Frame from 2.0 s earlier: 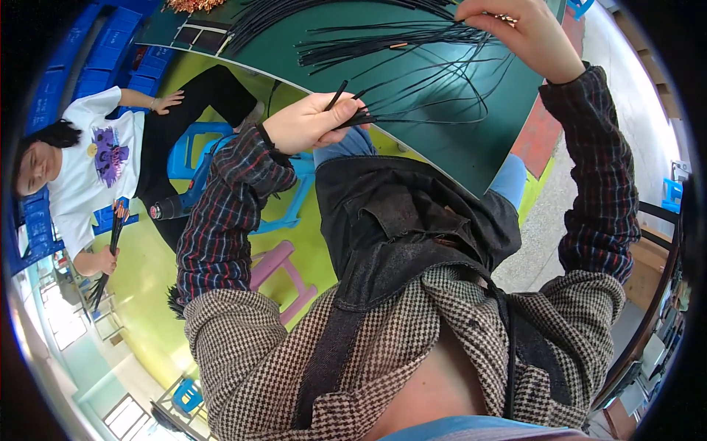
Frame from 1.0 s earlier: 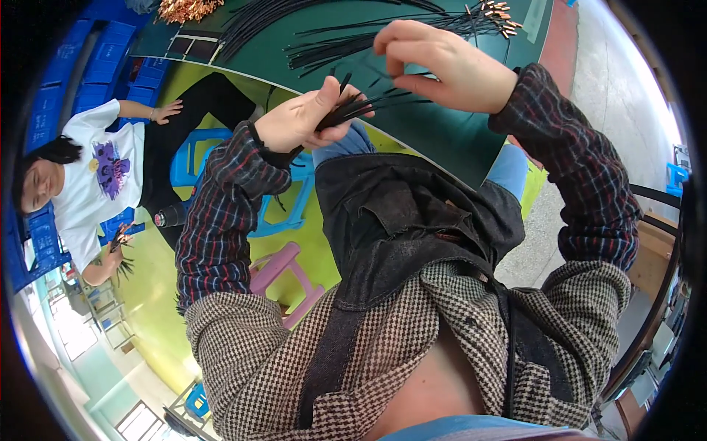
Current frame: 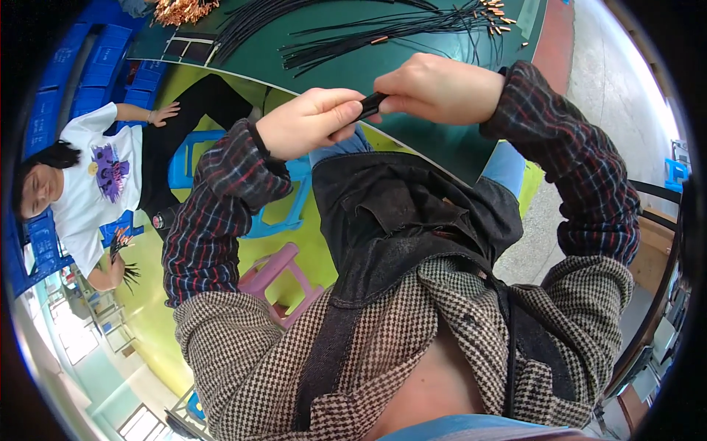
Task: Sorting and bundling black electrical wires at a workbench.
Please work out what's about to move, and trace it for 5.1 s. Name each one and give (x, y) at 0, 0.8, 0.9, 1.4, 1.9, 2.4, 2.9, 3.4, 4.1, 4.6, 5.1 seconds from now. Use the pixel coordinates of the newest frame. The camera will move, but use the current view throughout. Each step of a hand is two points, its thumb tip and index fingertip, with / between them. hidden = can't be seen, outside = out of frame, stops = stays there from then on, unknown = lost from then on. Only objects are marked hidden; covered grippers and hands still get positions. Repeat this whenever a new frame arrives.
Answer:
bundle of copper-tipped sleeved black wires: (371, 105) (387, 106) (385, 108) (384, 108) (385, 113) (390, 112) (395, 121) (387, 120) (386, 113) (381, 86) (356, 57)
left hand: (359, 102)/(371, 121) (366, 115)/(368, 115) (368, 114)/(370, 113) (366, 117)/(370, 120) (367, 121)/(373, 109) (375, 125)/(369, 126) (382, 128)/(383, 126) (381, 125)/(384, 125) (385, 123)/(381, 129) (388, 96)/(386, 106) (363, 62)/(367, 74)
right hand: (392, 100)/(395, 92) (417, 117)/(410, 117) (412, 112)/(406, 113) (412, 112)/(410, 109) (414, 106)/(414, 106) (423, 112)/(424, 108) (421, 116)/(425, 115) (415, 118)/(422, 124) (423, 101)/(422, 106) (420, 82)/(412, 73) (416, 44)/(403, 32)

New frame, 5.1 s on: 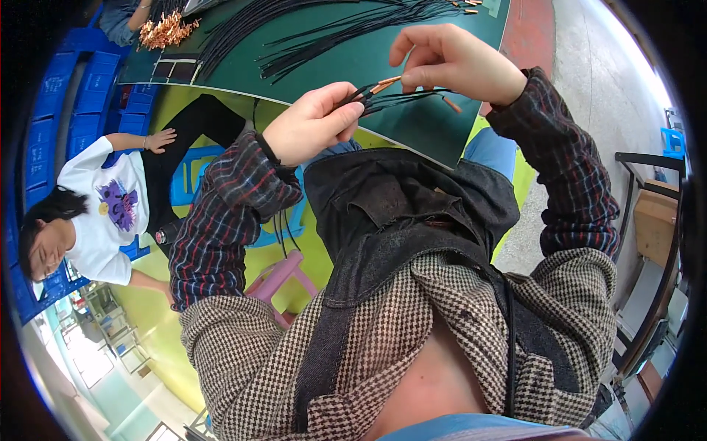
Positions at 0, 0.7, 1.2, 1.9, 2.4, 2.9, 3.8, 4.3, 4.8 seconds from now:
bundle of copper-tipped sleeved black wires: (356, 99) (366, 115) (377, 125) (365, 117) (371, 124) (369, 102) (316, 130) (329, 135) (328, 142)
left hand: (363, 107)/(367, 115) (375, 128)/(376, 131) (387, 135)/(391, 139) (371, 129)/(370, 122) unknown
right hand: (412, 83)/(398, 68) (411, 119)/(401, 112) (427, 121)/(419, 124) (386, 115)/(387, 115) (379, 118)/(378, 107) (399, 100)/(401, 96) (381, 122)/(383, 125) (390, 152)/(388, 140) (416, 137)/(407, 125)

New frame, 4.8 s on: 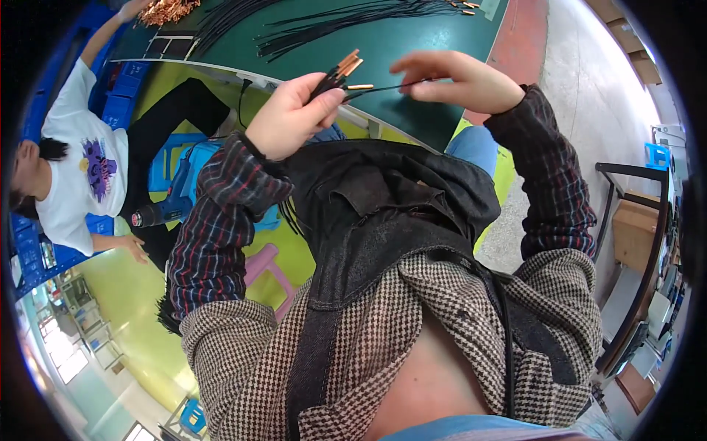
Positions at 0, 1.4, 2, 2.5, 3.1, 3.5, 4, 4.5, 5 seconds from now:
bundle of copper-tipped sleeved black wires: (328, 85) (356, 133) (325, 126) (263, 200) outside outside outside stops
left hand: (345, 96)/(343, 110) (372, 146)/(388, 142) (345, 140)/(345, 83) (322, 164)/(328, 76) outside (264, 17)/outside outside outside outside
right hand: (410, 86)/(401, 79) (401, 131)/(377, 86) (351, 111)/(343, 83) (328, 150)/(287, 128) outside outside outside outside outside

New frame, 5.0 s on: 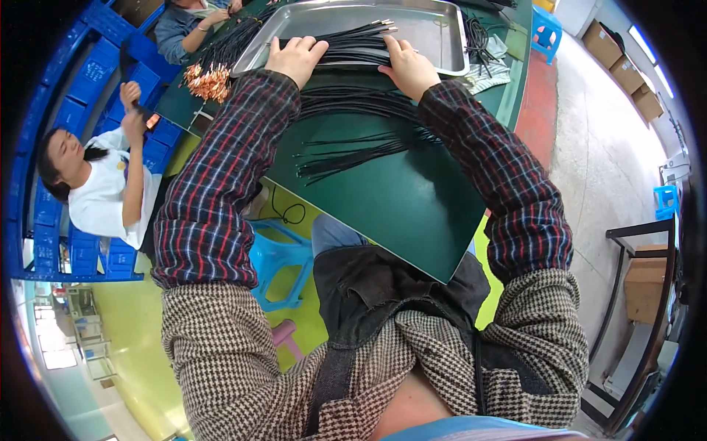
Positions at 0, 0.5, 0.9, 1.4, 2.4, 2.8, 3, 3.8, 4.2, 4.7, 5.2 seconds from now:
bundle of black sleeving tubes: (348, 55) (347, 37) (323, 72) (307, 231) (355, 232) (381, 191) (425, 159) (307, 258) (294, 252) (273, 257) (276, 252)
left hand: (314, 56)/(323, 41) (316, 33)/(322, 27) (320, 92)/(322, 88) (341, 190)/(354, 194) (364, 230)/(373, 206) (344, 242)/(361, 248) (319, 217)/(355, 220) (309, 170)/(349, 174) (332, 206)/(346, 205) (302, 221)/(308, 227) (297, 207)/(307, 211)
right hand: (382, 64)/(388, 43) (391, 77)/(398, 39) (409, 26)/(408, 12) (365, 129)/(347, 115) (372, 166)/(356, 185) (375, 154)/(362, 175) (401, 134)/(382, 158) (290, 292)/(296, 312) (319, 294)/(315, 271) (379, 157)/(372, 140) (366, 174)/(369, 168)

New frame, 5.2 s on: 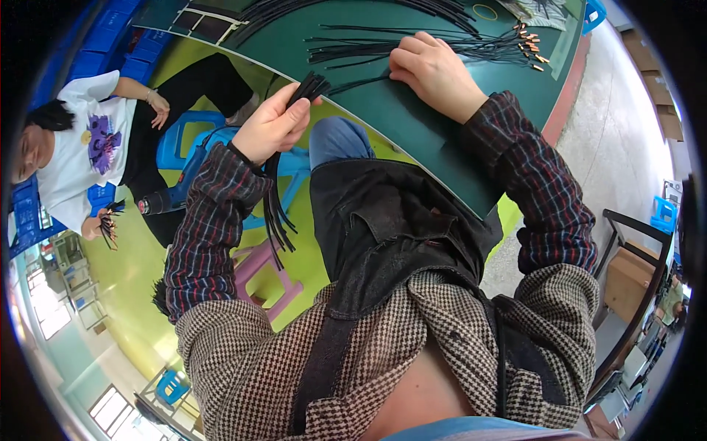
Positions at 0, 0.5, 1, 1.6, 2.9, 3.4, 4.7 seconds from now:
thin copper-tipped black wire: (381, 78) (399, 86) (395, 85) (395, 86) (384, 109) (372, 106) (373, 109)
thin copper-tipped black wire: hidden (397, 80) (391, 84) (391, 85) (383, 86) (382, 83) (378, 104)
left hand: (305, 101)/(317, 108) (306, 103)/(318, 112) (310, 110)/(322, 119) (304, 113)/(318, 122) (320, 126)/(330, 135) (310, 122)/(322, 132) (320, 127)/(331, 130)
right hand: (398, 72)/(402, 66) (416, 78)/(414, 73) (410, 80)/(408, 75) (410, 84)/(407, 79) (380, 95)/(380, 84) (396, 79)/(397, 72) (390, 99)/(394, 94)

